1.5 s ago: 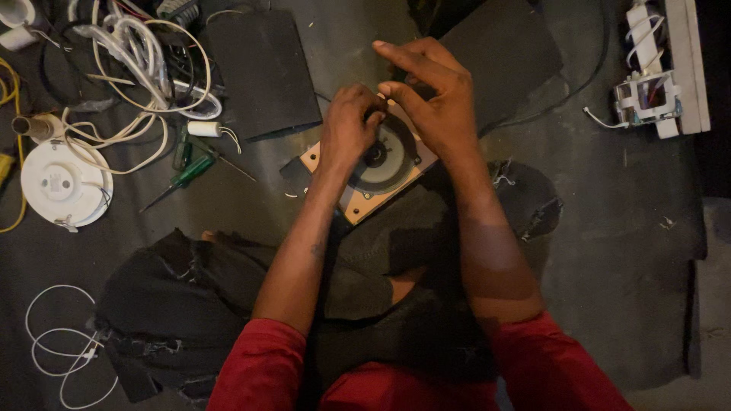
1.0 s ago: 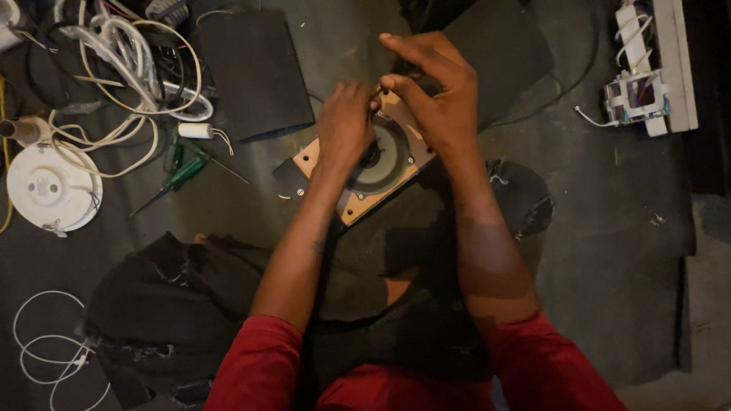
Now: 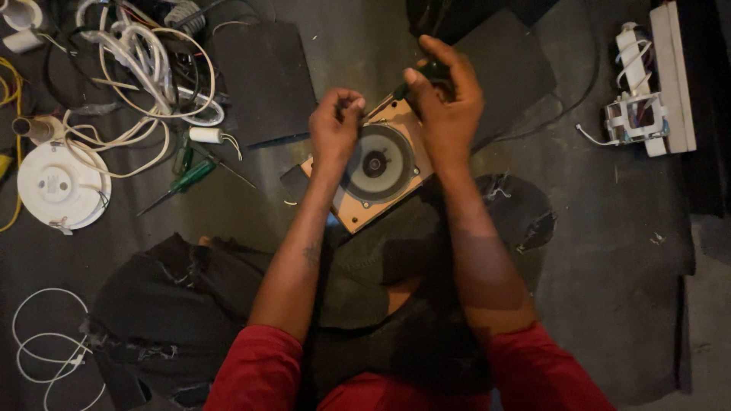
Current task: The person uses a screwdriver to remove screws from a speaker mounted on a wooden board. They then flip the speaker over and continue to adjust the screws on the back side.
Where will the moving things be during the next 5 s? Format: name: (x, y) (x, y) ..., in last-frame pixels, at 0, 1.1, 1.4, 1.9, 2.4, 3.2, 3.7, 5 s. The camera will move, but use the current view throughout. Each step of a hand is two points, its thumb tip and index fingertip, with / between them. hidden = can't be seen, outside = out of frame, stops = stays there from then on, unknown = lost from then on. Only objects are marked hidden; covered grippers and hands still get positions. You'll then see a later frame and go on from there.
dark green-handled screwdriver: (409, 87) (365, 110) (352, 120) (348, 122) (340, 122) (335, 124) (334, 128) (330, 130)
left hand: (361, 99)/(358, 97) (325, 139)/(333, 133) (325, 153)/(326, 145) (328, 155)/(330, 147) (329, 154)/(330, 145) (332, 154)/(332, 145) (331, 154)/(332, 145) (334, 144)/(332, 137)
right hand: (408, 74)/(425, 41) (362, 107)/(373, 60) (351, 116)/(358, 66) (342, 126)/(345, 79) (335, 134)/(326, 96) (329, 133)/(325, 100) (326, 135)/(320, 104) (332, 137)/(317, 117)

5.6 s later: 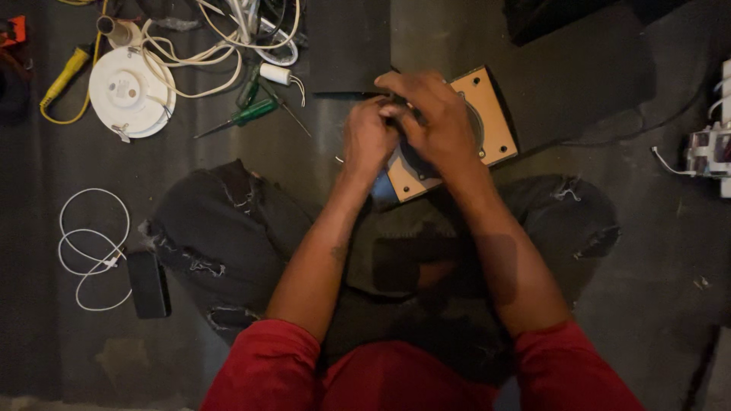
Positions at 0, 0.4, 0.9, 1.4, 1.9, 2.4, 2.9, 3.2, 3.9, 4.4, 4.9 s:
dark green-handled screwdriver: (395, 100) (394, 111) (408, 104) (400, 101) (406, 99) (409, 98) (413, 94) (409, 88) (413, 90) (410, 92) (407, 89)
left hand: (390, 111)/(394, 97) (396, 116)/(403, 99) (404, 114)/(400, 108) (404, 112)/(390, 107) (404, 110)/(398, 100) (400, 112)/(393, 107) (393, 119)/(395, 119) (398, 116)/(394, 113) (396, 115)/(388, 106) (399, 119)/(393, 111) (394, 124)/(395, 118)
right hand: (387, 105)/(383, 76) (417, 115)/(377, 89) (426, 97)/(390, 71) (422, 109)/(383, 74) (419, 100)/(390, 78) (419, 99)/(389, 73) (384, 111)/(393, 56) (405, 103)/(398, 53) (396, 106)/(394, 66) (400, 104)/(393, 59) (403, 101)/(396, 60)

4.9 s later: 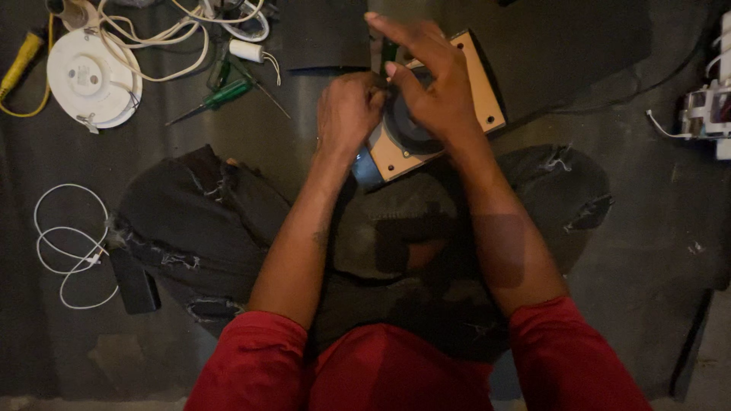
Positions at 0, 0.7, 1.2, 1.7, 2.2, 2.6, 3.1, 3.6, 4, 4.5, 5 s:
Bosch speaker with wooden front board: (421, 108) (421, 108) (421, 108) (421, 108) (421, 108) (421, 108) (422, 113) (423, 111) (416, 76) (415, 61) (412, 63)
dark green-handled screwdriver: (388, 56) (393, 55) (393, 58) (405, 61) (419, 43) (422, 52) (419, 60) (419, 60) (433, 52) (424, 49) (420, 57)
left hand: (379, 95)/(380, 89) (370, 97)/(379, 93) (376, 98)/(376, 92) (381, 99)/(378, 87) (369, 72)/(366, 77) (375, 75)/(381, 90) (394, 112)/(375, 101) (386, 109)/(378, 112) (381, 62)/(372, 56) (405, 42)/(391, 28) (390, 90)/(390, 54)
right hand: (385, 71)/(373, 22) (387, 63)/(378, 20) (379, 76)/(379, 35) (380, 68)/(379, 24) (438, 23)/(446, 5) (433, 28)/(439, 17) (419, 37)/(425, 17) (418, 36)/(426, 17) (443, 28)/(450, 6) (439, 18)/(448, 6) (424, 35)/outside

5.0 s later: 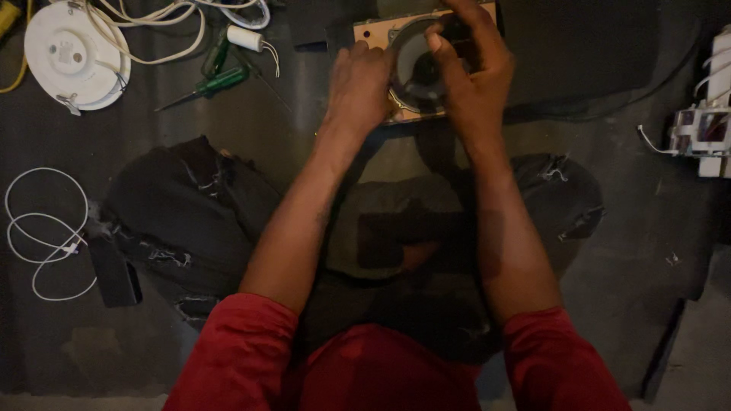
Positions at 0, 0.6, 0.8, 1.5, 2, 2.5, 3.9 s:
dark green-handled screwdriver: (428, 60) (415, 58) (411, 58) (413, 59) (406, 53) (405, 64) (405, 58)
left hand: (393, 92)/(396, 57) (392, 98)/(386, 66) (377, 84)/(381, 75) (386, 87)/(393, 79) (384, 79)/(392, 67) (399, 80)/(394, 55) (403, 66)/(394, 49)
right hand: (434, 39)/(447, 1) (414, 50)/(425, 11) (408, 56)/(415, 17) (410, 56)/(418, 17) (400, 62)/(405, 24) (418, 64)/(387, 42) (397, 70)/(393, 33)

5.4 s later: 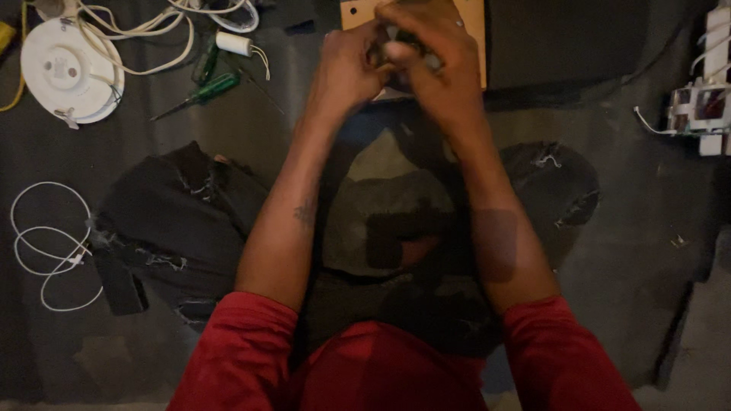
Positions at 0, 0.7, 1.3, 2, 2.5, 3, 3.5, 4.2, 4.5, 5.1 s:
dark green-handled screwdriver: (397, 38) (409, 38) (395, 43) (395, 46) (397, 41) (399, 46) (404, 41) (407, 44) (408, 39) (421, 41)
left hand: (394, 66)/(385, 37) (393, 71)/(385, 59) (396, 66)/(383, 45) (395, 70)/(385, 46) (376, 89)/(373, 61) (379, 83)/(377, 70) (386, 80)/(378, 69) (380, 74)/(375, 68) (389, 76)/(376, 73) (365, 39)/(372, 49)
right hand: (389, 52)/(385, 15) (398, 44)/outside (391, 59)/(382, 16) (392, 56)/(380, 20) (395, 51)/(389, 10) (400, 42)/(400, 7) (404, 38)/(409, 7) (414, 30)/(418, 10) (416, 33)/(420, 3) (433, 24)/(440, 2)

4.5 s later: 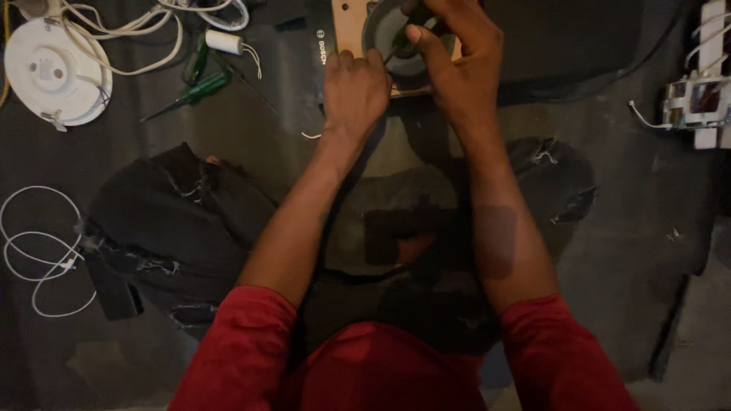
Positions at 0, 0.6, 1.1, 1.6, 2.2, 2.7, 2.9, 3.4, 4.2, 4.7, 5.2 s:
dark green-handled screwdriver: (403, 37) (416, 38) (446, 29) (487, 36) (506, 31) (493, 41) (491, 38) (496, 34) (495, 36) (492, 37) (488, 37)
left hand: (385, 74)/(372, 71) (360, 37)/(368, 47) (433, 66)/(427, 67) (441, 74)/(436, 63) (438, 79)/(442, 58) (438, 78)/(440, 58) (438, 77)/(440, 55) (437, 77)/(440, 60) (437, 79)/(439, 63) (438, 78)/(439, 61) (433, 56)/(439, 40)
right hand: (411, 30)/outside (428, 21)/outside (460, 8)/(467, 5) (500, 35)/outside (498, 40)/outside (492, 41)/outside (491, 46)/(502, 1) (491, 41)/outside (483, 39)/outside (483, 42)/outside (480, 41)/(491, 1)

